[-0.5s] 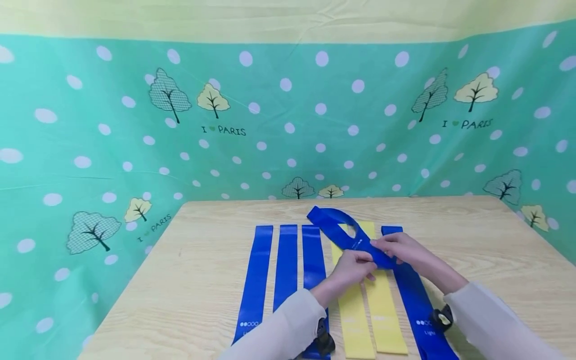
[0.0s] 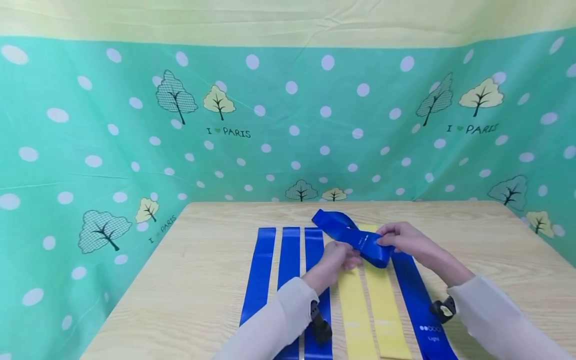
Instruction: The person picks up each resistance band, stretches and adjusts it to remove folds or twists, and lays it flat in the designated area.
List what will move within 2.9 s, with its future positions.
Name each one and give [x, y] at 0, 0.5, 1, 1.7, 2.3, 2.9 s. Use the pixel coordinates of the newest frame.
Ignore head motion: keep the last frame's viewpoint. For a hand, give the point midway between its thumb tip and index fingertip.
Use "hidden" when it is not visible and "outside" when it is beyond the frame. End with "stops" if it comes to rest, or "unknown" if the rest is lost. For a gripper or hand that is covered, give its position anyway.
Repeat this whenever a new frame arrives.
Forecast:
blue resistance band: [354, 237] [363, 235] [362, 228] [356, 208] [365, 185] [362, 213]
left hand: [353, 251] [340, 217] [356, 205] [342, 184] [359, 199] [361, 191]
right hand: [375, 242] [378, 242] [366, 205] [356, 172] [375, 138] [374, 182]

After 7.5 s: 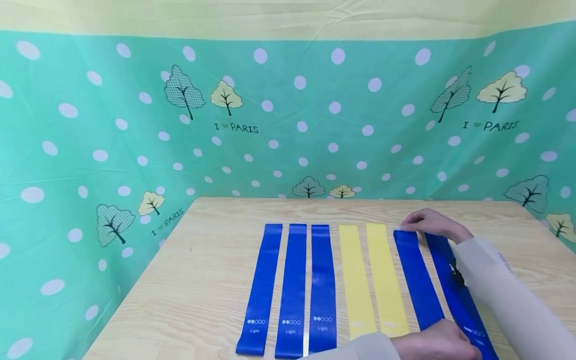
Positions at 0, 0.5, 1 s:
right hand: [401, 228] [403, 226] [414, 221]

